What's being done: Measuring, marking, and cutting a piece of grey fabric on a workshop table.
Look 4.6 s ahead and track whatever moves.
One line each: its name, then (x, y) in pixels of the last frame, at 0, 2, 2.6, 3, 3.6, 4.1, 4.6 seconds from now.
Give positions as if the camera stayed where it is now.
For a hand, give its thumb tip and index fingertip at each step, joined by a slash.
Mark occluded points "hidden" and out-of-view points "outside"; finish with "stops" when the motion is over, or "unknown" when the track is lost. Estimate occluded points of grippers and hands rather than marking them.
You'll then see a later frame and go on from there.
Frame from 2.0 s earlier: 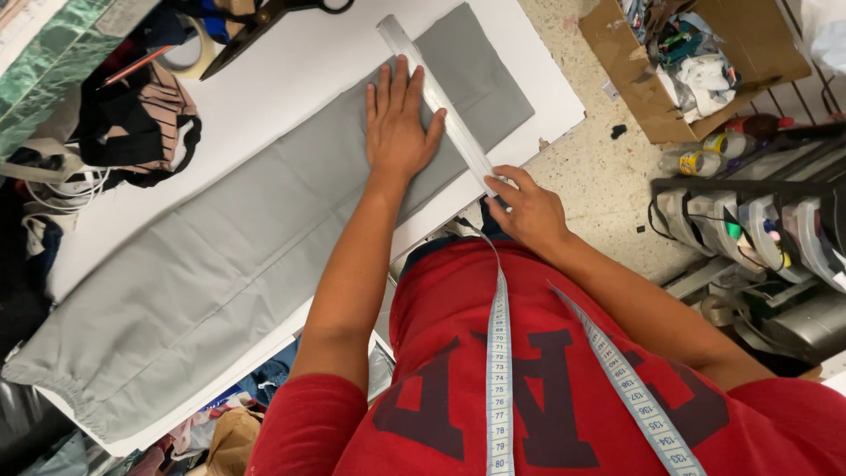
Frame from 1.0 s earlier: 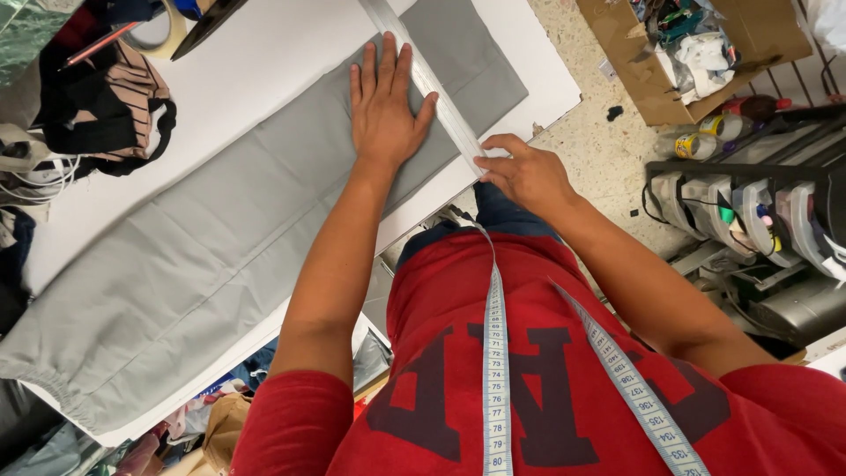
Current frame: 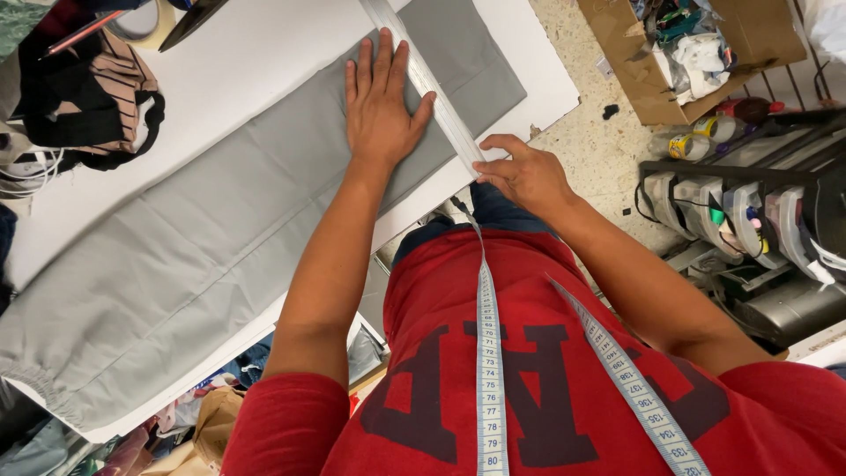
silver metal ruler: (424, 83) (445, 100) (439, 90) (445, 94) (440, 83) (476, 155) (476, 155)
white tailor's chalk: hidden hidden (439, 50) (479, 86) (528, 130) (473, 163) hidden
grey fabric trousers: (245, 218) (245, 218) (245, 218) (245, 218) (245, 218) (225, 231) (229, 232)
left hand: (431, 92)/(402, 42) (453, 118)/(398, 40) (453, 116)/(397, 39) (453, 112)/(398, 36) (454, 116)/(400, 34) (398, 127)/(391, 41) (428, 94)/(399, 31)

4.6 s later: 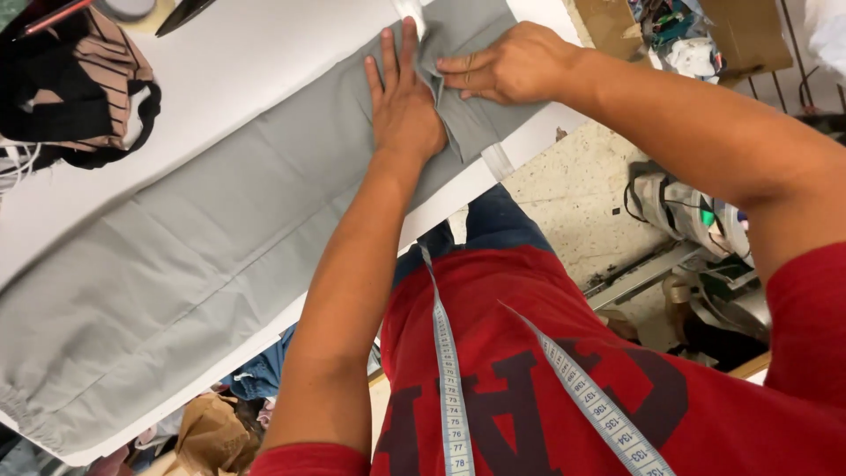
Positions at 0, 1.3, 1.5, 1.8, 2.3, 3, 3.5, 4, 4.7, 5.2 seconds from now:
white tailor's chalk: hidden hidden (459, 25) (455, 31) hidden hidden hidden hidden hidden outside
grey fabric trousers: (231, 238) (231, 241) (231, 241) (231, 241) (231, 241) (244, 240) (224, 251) (229, 243) (224, 257) (234, 240)
left hand: (453, 96)/(425, 28) (483, 122)/(423, 35) (483, 118)/(424, 33) (483, 116)/(423, 33) (481, 117)/(421, 34) (486, 116)/(425, 33) (447, 113)/(435, 47) (459, 109)/(439, 46) (493, 124)/(443, 34) (490, 135)/(433, 34)

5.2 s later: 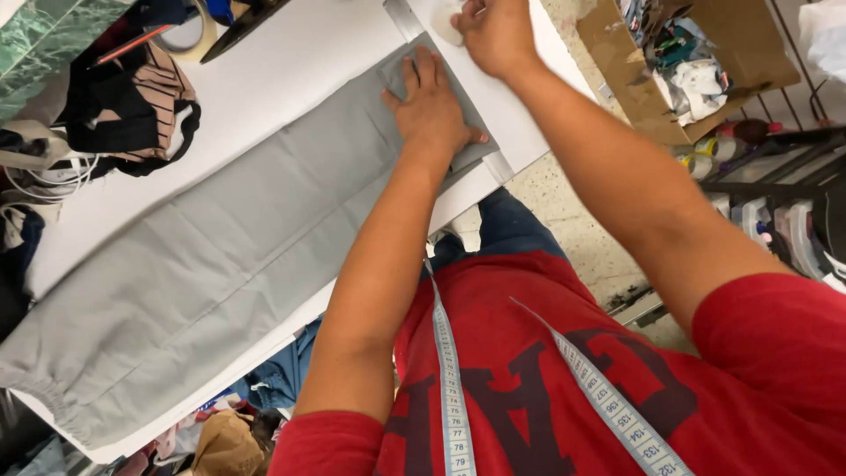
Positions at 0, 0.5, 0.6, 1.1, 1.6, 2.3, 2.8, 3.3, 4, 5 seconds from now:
silver metal ruler: (498, 168) (498, 168) (498, 168) (498, 168) (498, 168) (498, 168) (458, 76) (430, 84) (446, 71) (446, 71)
white tailor's chalk: (448, 24) (481, 89) (487, 101) (501, 125) (514, 148) (660, 96) (643, 45) hidden hidden (587, 87)
grey fabric trousers: (238, 251) (238, 251) (238, 251) (238, 251) (238, 251) (254, 238) (286, 230) stops
light blue measuring tape: (447, 360) (447, 360) (447, 360) (447, 360) (447, 360) (447, 360) (447, 360) (447, 360) (447, 360) (688, 116)
left hand: (486, 143)/(431, 56) (489, 141)/(433, 59) (492, 139)/(432, 56) (489, 139)/(432, 53) (488, 135)/(430, 50) (452, 93)/(407, 88) (464, 83)/(420, 47) (387, 67)/(355, 63) (359, 204)/(314, 218) (518, 99)/(503, 108)

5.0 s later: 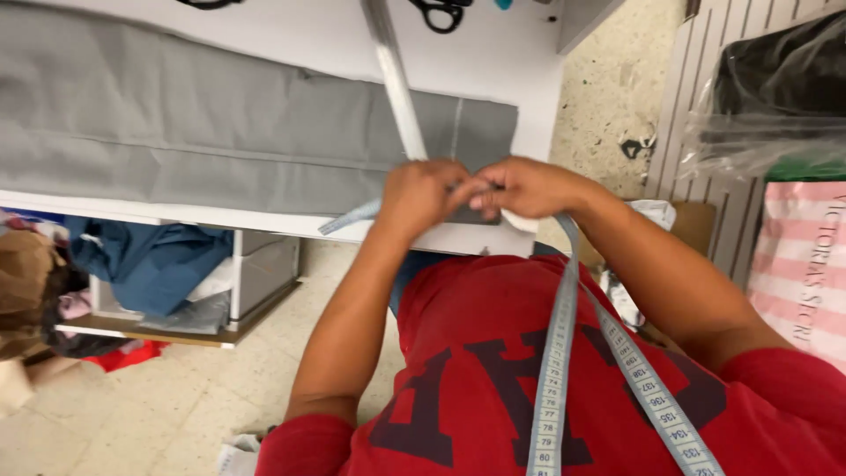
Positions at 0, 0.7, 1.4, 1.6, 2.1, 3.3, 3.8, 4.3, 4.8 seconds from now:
white tailor's chalk: (518, 219) (553, 156) (553, 157) (557, 154) (486, 107) stops
light blue measuring tape: (564, 297) (624, 260) (574, 262) stops
left hand: (470, 186)/(458, 184) (492, 156)/(478, 128) (516, 155)/(482, 122) (516, 156)/(483, 123) (526, 164)/(492, 120) stops
right hand: (480, 205)/(480, 202) (515, 131)/(521, 155) (514, 125)/(520, 148) (518, 121)/(530, 140) (491, 108)/(481, 112) (495, 117)/(486, 110) (493, 104)/(485, 108) stops

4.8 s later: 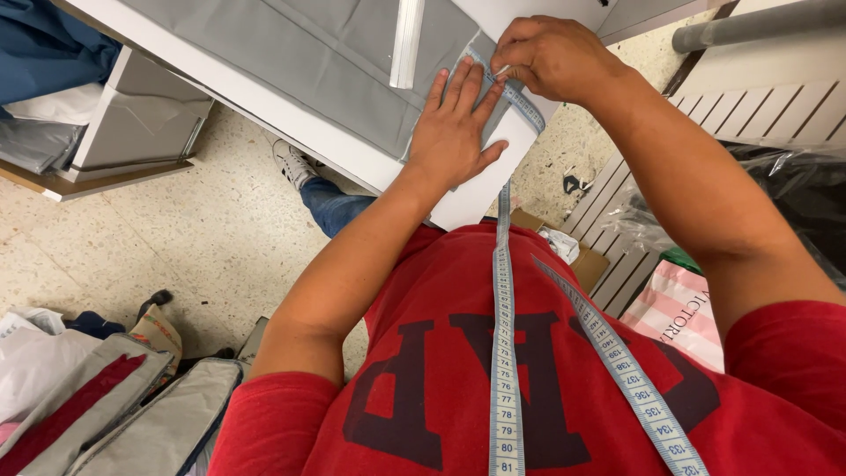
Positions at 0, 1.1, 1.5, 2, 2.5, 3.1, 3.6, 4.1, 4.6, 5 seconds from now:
white tailor's chalk: (501, 71) (505, 52) (498, 63) (513, 97) (529, 132) (483, 195) (498, 183) (449, 170) (442, 162) (441, 168)
light blue measuring tape: (502, 271) (501, 271) (497, 273) (497, 271) (508, 300) (492, 330) (486, 334) (489, 337) (493, 329) (495, 326)
left hand: (508, 141)/(501, 80) (508, 141)/(495, 83) (507, 143)/(494, 83) (508, 143)/(496, 83) (474, 188)/(463, 148) (452, 215)/(451, 184) (451, 219)/(449, 186) (448, 214)/(451, 186) (452, 222)/(454, 187) (450, 224)/(454, 187)
right hand: (510, 66)/(496, 67) (506, 60)/(499, 49) (511, 56)/(495, 59) unknown

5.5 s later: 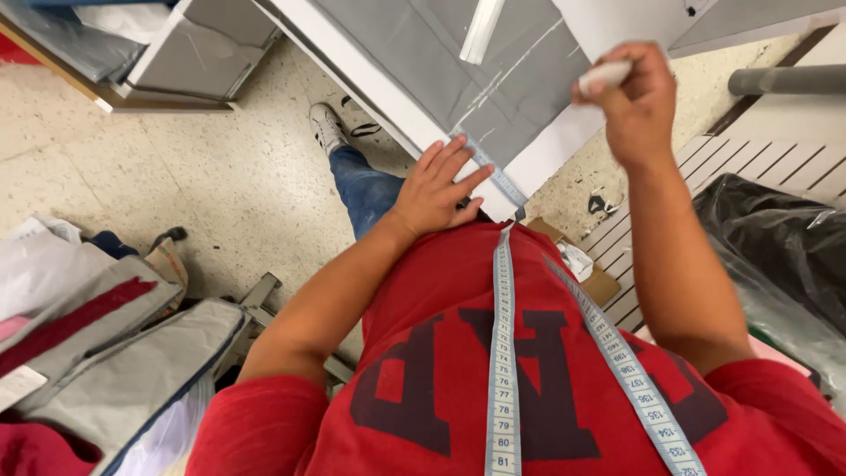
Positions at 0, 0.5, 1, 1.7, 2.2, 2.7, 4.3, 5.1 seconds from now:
silver metal ruler: (481, 29) outside (525, 53) (507, 96) (500, 95) (501, 96) (482, 122) (504, 95)
white tailor's chalk: (604, 78) (561, 167) hidden hidden hidden hidden hidden (457, 207)
light blue measuring tape: (504, 297) (267, 242) stops
left hand: (481, 195)/(492, 170) (483, 47)/(481, 7) (485, 107)/(494, 43) (485, 112)/(534, 69) (486, 119)/(533, 68) (488, 122)/(537, 65) (473, 137)/(537, 65) (466, 141)/(520, 98)
right hand: (588, 91)/(596, 73) (540, 157)/(539, 147) (443, 132)/(488, 123) (413, 180)/(442, 162) (409, 179)/(433, 164) (419, 181)/(436, 169) (533, 96)/(532, 98) (476, 208)/(470, 196)

